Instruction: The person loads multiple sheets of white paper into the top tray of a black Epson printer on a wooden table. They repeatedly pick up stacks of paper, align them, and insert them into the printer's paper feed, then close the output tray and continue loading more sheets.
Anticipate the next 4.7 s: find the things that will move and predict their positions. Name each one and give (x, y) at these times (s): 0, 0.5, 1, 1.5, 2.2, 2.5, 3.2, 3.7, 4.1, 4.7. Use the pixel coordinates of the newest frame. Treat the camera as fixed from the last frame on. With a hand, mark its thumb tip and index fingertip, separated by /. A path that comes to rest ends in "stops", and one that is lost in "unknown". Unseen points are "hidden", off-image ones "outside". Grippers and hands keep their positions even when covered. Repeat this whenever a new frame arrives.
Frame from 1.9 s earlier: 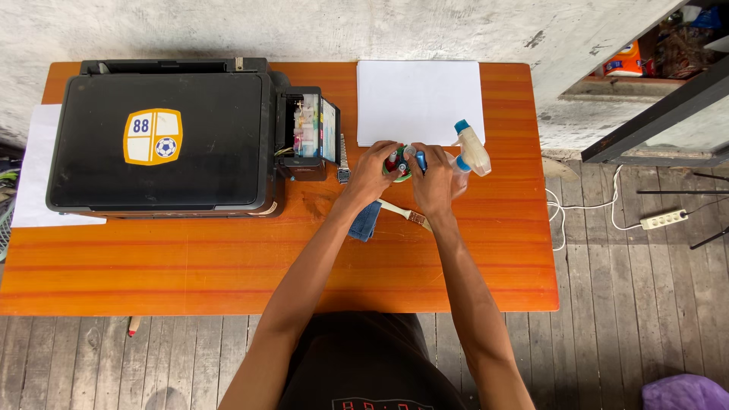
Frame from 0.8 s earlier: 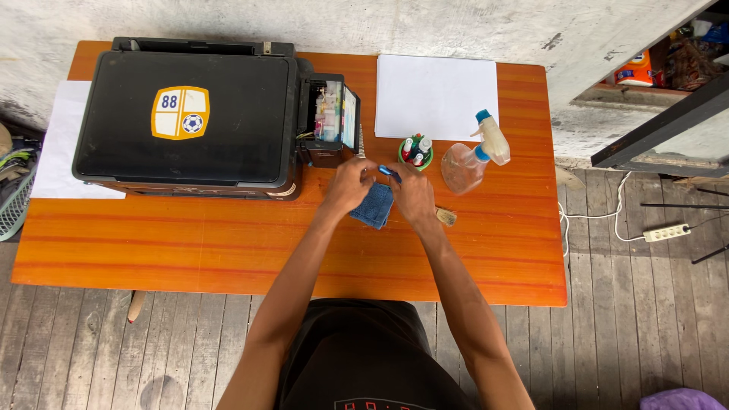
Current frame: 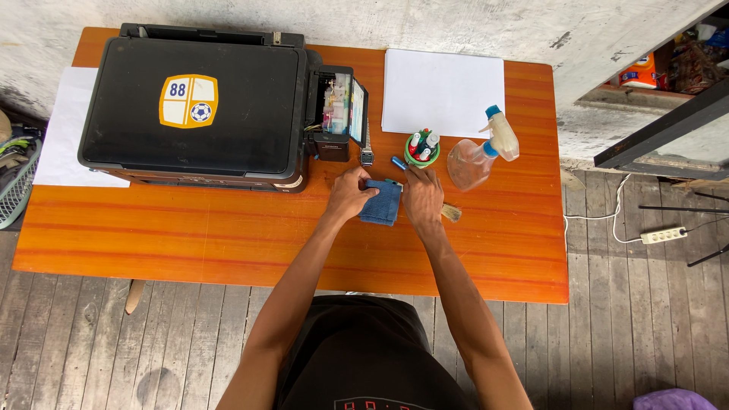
folded blue cloth: (382, 203) (395, 180) (424, 188) (423, 193) (350, 167) (354, 161) (401, 115) (358, 107) (358, 86) (351, 79)
white-handled paintbrush: (447, 211) (447, 211) (414, 200) (406, 209) (385, 191) stops
black ink tank cover: (359, 112) (359, 112) (359, 112) (359, 112) (359, 112) (359, 112) (359, 112) (359, 112) (364, 78) (347, 105)
left hand: (377, 192)/(368, 182) (385, 173)/(382, 159) (387, 188)/(391, 170) (383, 205)/(385, 188) (290, 153)/(288, 135) (301, 152)/(302, 129) (337, 139)/(344, 132) (347, 135)/(345, 131) (348, 135)/(347, 129) (341, 142)/(342, 129)
right hand: (409, 181)/(407, 170) (391, 178)/(388, 173) (428, 183)/(418, 182) (426, 190)/(423, 188) (363, 143)/(355, 155) (375, 141)/(363, 143) (408, 101)/(410, 107) (349, 125)/(341, 112) (347, 99)/(339, 83) (355, 84)/(352, 63)

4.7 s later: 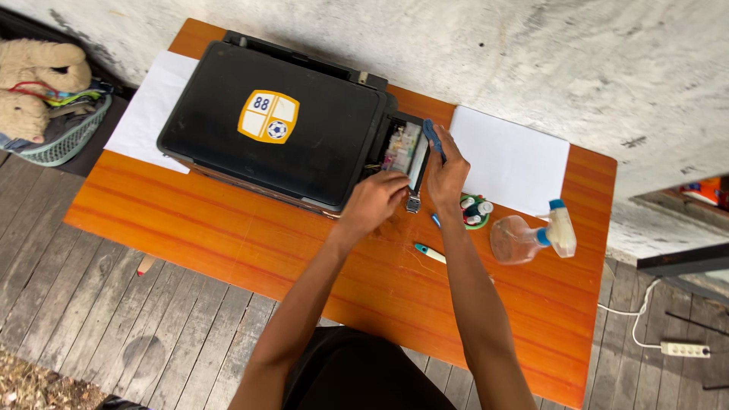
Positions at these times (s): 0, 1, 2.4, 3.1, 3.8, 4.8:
folded blue cloth: (433, 138) (394, 152) (413, 110) (440, 168) (425, 212) (408, 212)
left hand: (405, 192)/(409, 181) (342, 144)/(340, 131) (371, 100)/(367, 83) (375, 104)/(374, 89) (398, 177)/(401, 169) (373, 173)/(373, 172)
right hand: (434, 142)/(437, 121) (379, 164)/(367, 150) (394, 115)/(393, 103) (450, 158)/(449, 145) (437, 185)/(438, 183) (409, 187)/(409, 183)

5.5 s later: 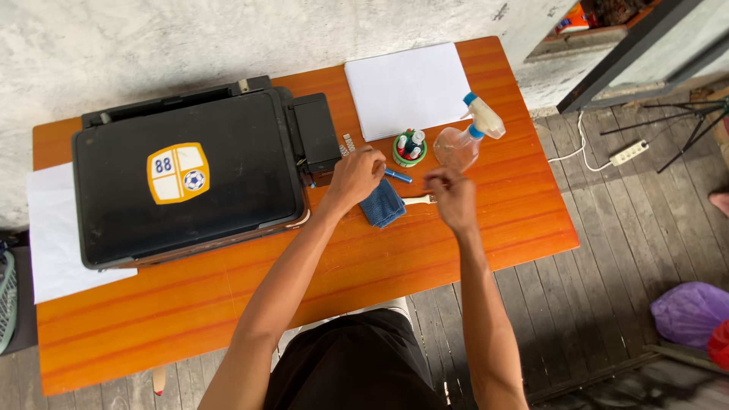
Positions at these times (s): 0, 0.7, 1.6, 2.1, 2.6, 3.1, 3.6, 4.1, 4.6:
smooth white paper sheets: (408, 90) (421, 91) (446, 68) (474, 35) (409, 86) (323, 103) (162, 67) (201, 79) (258, 173)
black printer paper support: (174, 101) (174, 101) (174, 101) (174, 101) (174, 101) (174, 101) (174, 101) (194, 113) (206, 108)
left hand: (383, 166)/(381, 165) (406, 110)/(375, 102) (402, 114)/(374, 99) (417, 77)/(370, 55) (355, 83)/(355, 72) (260, 108)/(267, 98) (107, 84)/(120, 86) (156, 119)/(161, 109) (156, 116)/(161, 109)
right hand: (434, 181)/(427, 178) (468, 111)/(477, 96) (498, 73)/(499, 75) (558, 30)/(557, 26) (475, 83)/(481, 59) (397, 118)/(403, 121) (254, 74)/(263, 78) (271, 90)/(269, 95) (300, 168)/(324, 166)

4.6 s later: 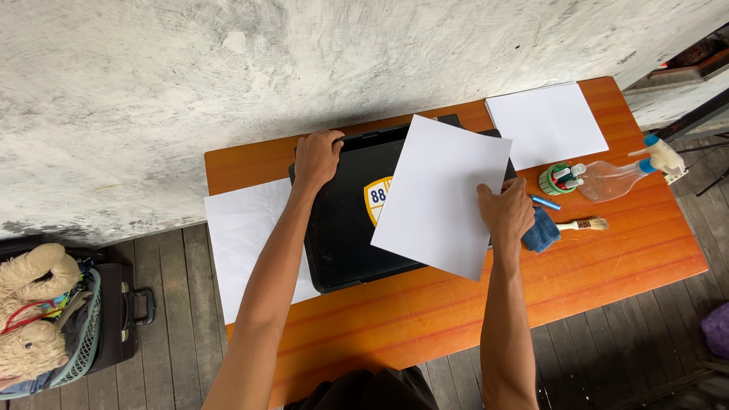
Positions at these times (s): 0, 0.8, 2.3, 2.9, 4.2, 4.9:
smooth white paper sheets: (443, 196) (438, 223) (409, 227) (409, 227) (421, 223) (424, 236)
black printer paper support: (378, 134) (384, 135) (355, 116) (342, 114) stops
left hand: (341, 142)/(342, 136) (345, 143)/(346, 137) (319, 111)/(320, 104) (316, 103)/(300, 93) (403, 166)/(392, 155) (422, 215)/(402, 174)
right hand: (484, 191)/(506, 190) (400, 197)/(421, 170) (385, 95)/(385, 85) (365, 93)/(362, 84) (445, 139)/(444, 132) (481, 225)/(504, 212)

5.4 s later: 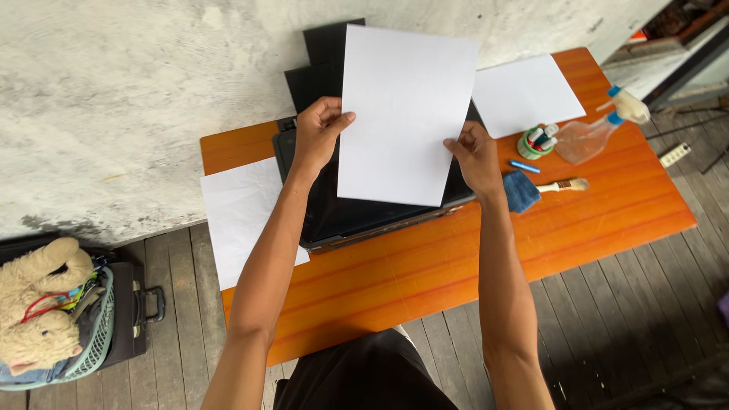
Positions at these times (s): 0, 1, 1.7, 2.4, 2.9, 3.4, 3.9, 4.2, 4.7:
smooth white paper sheets: (403, 116) (359, 44) (365, 60) (356, 60) (356, 60) (356, 60) (356, 60) hidden hidden
black scanner lid with sticker: (364, 210) (364, 210) (364, 210) (364, 210) (364, 210) (381, 152) (373, 93) (357, 58) (356, 54)
left hand: (355, 111)/(353, 107) (308, 74)/(309, 70) (322, 94)/(318, 94) (315, 116)/(306, 112) (339, 190)/(322, 171) (354, 239)/(309, 201) (285, 116)/(271, 111) (270, 45)/(246, 44) (284, 72)/(249, 47)
right hand: (446, 139)/(448, 131) (404, 62)/(403, 63) (409, 87)/(413, 87) (414, 83)/(420, 73) (402, 209)/(393, 165) (395, 226)/(392, 206) (459, 89)/(488, 50) (454, 39)/outside (432, 42)/outside

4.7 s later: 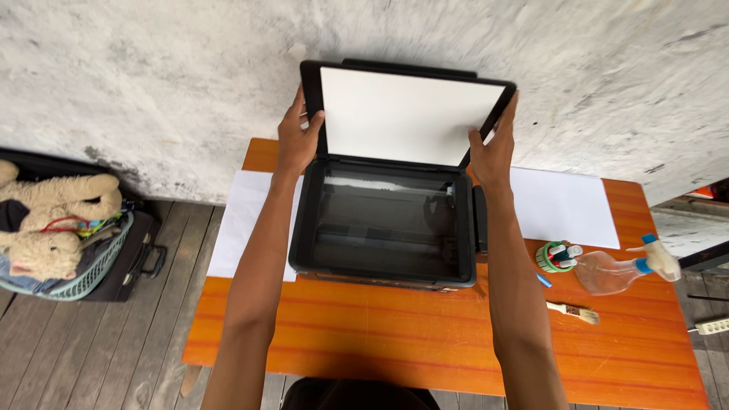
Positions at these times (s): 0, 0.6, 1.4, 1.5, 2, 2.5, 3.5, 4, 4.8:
black scanner lid with sticker: (404, 115) (406, 105) (406, 105) (406, 105) (406, 105) (406, 105) (398, 118) (395, 128) (393, 218)
wrinkled white paper sheet: (244, 222) (268, 224) (206, 244) (195, 242) (338, 197) (383, 223) (381, 233) (381, 233) hidden
left hand: (326, 114)/(304, 83) (247, 243)/(220, 228) (156, 274)/(151, 267) (137, 275)/(130, 268) (267, 200)/(239, 161) (351, 216)/(348, 191) (324, 123)/(290, 93) (301, 86)/(291, 80) (312, 250)/(310, 222)
right hand: (471, 131)/(517, 92) (272, 221)/(263, 197) (239, 237)/(249, 192) (236, 219)/(244, 179) (418, 206)/(435, 182) (426, 228)/(433, 204) (461, 177)/(503, 138) (484, 119)/(515, 93) (473, 277)/(490, 265)

